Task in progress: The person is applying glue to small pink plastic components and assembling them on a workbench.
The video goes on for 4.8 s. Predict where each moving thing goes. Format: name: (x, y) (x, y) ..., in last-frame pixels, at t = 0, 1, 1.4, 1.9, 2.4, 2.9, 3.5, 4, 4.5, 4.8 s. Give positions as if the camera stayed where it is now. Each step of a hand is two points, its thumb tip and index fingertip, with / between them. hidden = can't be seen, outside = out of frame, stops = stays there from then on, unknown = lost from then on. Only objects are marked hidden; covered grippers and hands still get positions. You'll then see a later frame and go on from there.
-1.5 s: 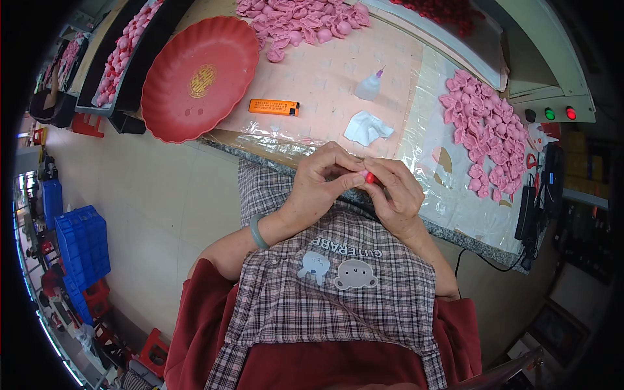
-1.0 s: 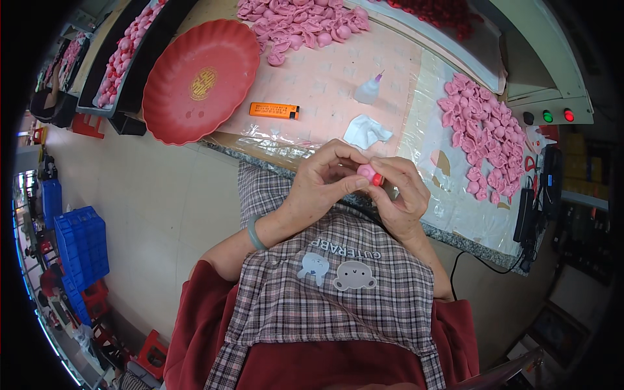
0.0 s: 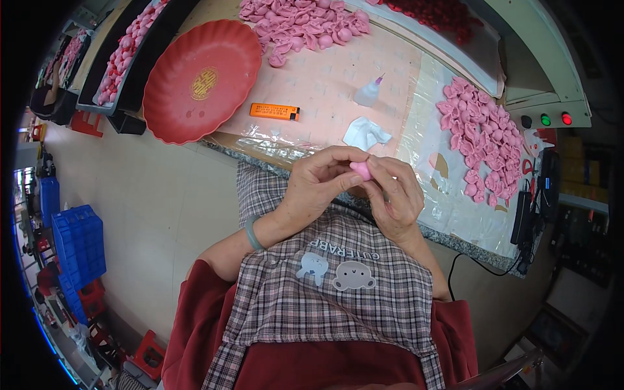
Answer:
left hand: (357, 176)/(365, 155) (355, 177)/(361, 157) (357, 174)/(362, 154) (357, 172)/(361, 152) (356, 172)/(361, 153) (356, 171)/(361, 154) (353, 169)/(357, 154) (352, 171)/(354, 161) (353, 172)/(354, 163) (359, 173)/(360, 156)
right hand: (364, 178)/(371, 160) (362, 179)/(369, 163) (363, 177)/(366, 158) (371, 173)/(373, 162) (370, 171)/(372, 164) (370, 170)/(372, 162) (376, 171)/(381, 163) stops

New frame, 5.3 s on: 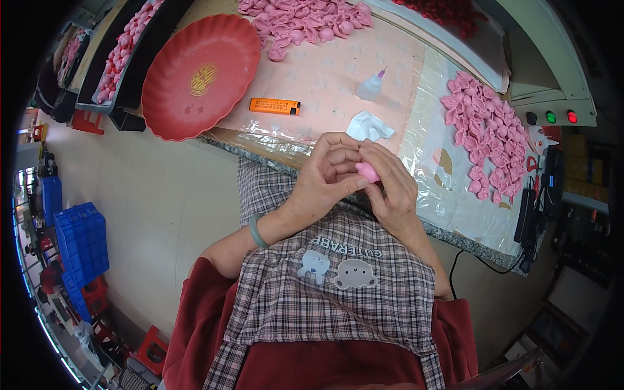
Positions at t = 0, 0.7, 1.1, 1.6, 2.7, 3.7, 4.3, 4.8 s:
pink toy figure with red feet: (368, 173) (366, 173) (366, 171) (366, 171) (349, 152) (341, 160) (326, 176) (334, 166)
left hand: (365, 178)/(355, 142) (364, 177)/(352, 151) (363, 176)/(352, 150) (364, 175)/(352, 149) (353, 165)/(352, 140) (355, 169)/(349, 144) (333, 186)/(334, 163) (340, 175)/(346, 152)
right hand: (361, 176)/(364, 150) (360, 175)/(365, 153) (361, 174)/(365, 153) (360, 174)/(366, 151) (374, 172)/(384, 148) outside outside outside

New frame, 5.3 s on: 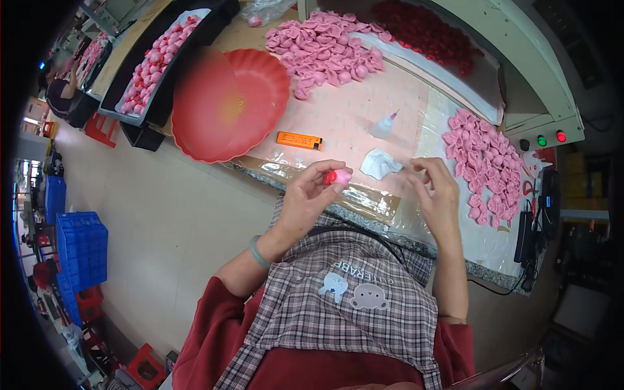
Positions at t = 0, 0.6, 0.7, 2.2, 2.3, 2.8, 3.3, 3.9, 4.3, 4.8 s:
pink toy figure with red feet: (338, 177) (356, 181) (357, 181) (359, 186) (355, 181) (349, 176) (287, 138) (241, 127) (218, 122) (218, 122)
white tissue: (379, 164) (379, 163) (380, 164) (388, 177) stops
left hand: (339, 185)/(342, 165) (360, 191)/(362, 170) (360, 191)/(363, 170) (360, 197)/(363, 173) (355, 192)/(357, 167) (349, 187)/(348, 162) (289, 143)/(296, 122) (252, 102)/(255, 81) (362, 65)/(368, 58) (376, 64)/(380, 62)
right hand: (414, 178)/(417, 166) (398, 169)/(403, 163) (397, 171)/(403, 165) (399, 179)/(399, 168) (398, 179)/(397, 168) (389, 264)/(379, 256) (382, 368)/(381, 349) (478, 343)/(473, 347) (554, 362)/(542, 379) (560, 334)/(577, 316)

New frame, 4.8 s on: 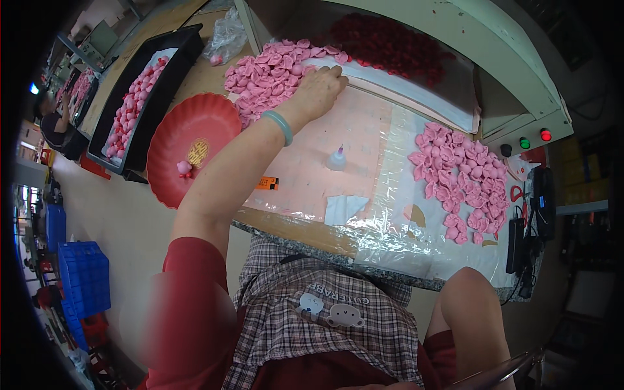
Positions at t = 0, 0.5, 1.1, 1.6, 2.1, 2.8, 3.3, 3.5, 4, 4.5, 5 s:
pink plastic shell piece: hidden (305, 101) (299, 195) (311, 207) (319, 214) (329, 221) (329, 222) (329, 224) (329, 226) (326, 231) (319, 224)
red plastic feet piece: hidden hidden hidden hidden (398, 119) (373, 198) (363, 216) (346, 224) (339, 223) (336, 232) (332, 223)
left hand: (331, 89)/(335, 87) (311, 98)/(311, 93) (299, 190)/(304, 180) (308, 210)/(317, 192) (313, 219)/(321, 201) (319, 227)/(331, 205) (325, 230)/(332, 209) (329, 233)/(332, 212) (332, 234)/(332, 218) (326, 234)/(325, 226) (322, 226)/(319, 224)
right hand: (527, 380)/(545, 368) (517, 357)/(559, 314) (388, 104)/(388, 89) (406, 74)/(412, 66) (402, 120)/(398, 112) (367, 206)/(367, 186) (356, 222)/(354, 207) (343, 232)/(346, 216) (340, 231)/(337, 222) (337, 243)/(334, 227) (328, 229)/(329, 223)

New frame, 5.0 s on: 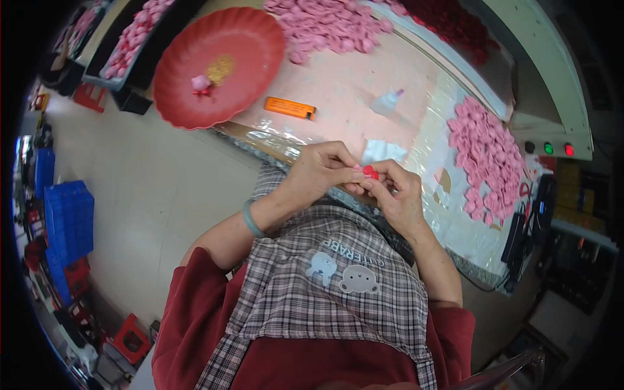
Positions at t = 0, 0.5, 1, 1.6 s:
red plastic feet piece: (371, 173) (365, 163) (335, 160) (351, 137)
left hand: (362, 173)/(358, 171) (348, 168)/(345, 168) (317, 169)/(310, 174) (320, 173)/(310, 173)
right hand: (366, 178)/(367, 172) (359, 165)/(361, 159) (322, 165)/(327, 155) (341, 157)/(344, 144)

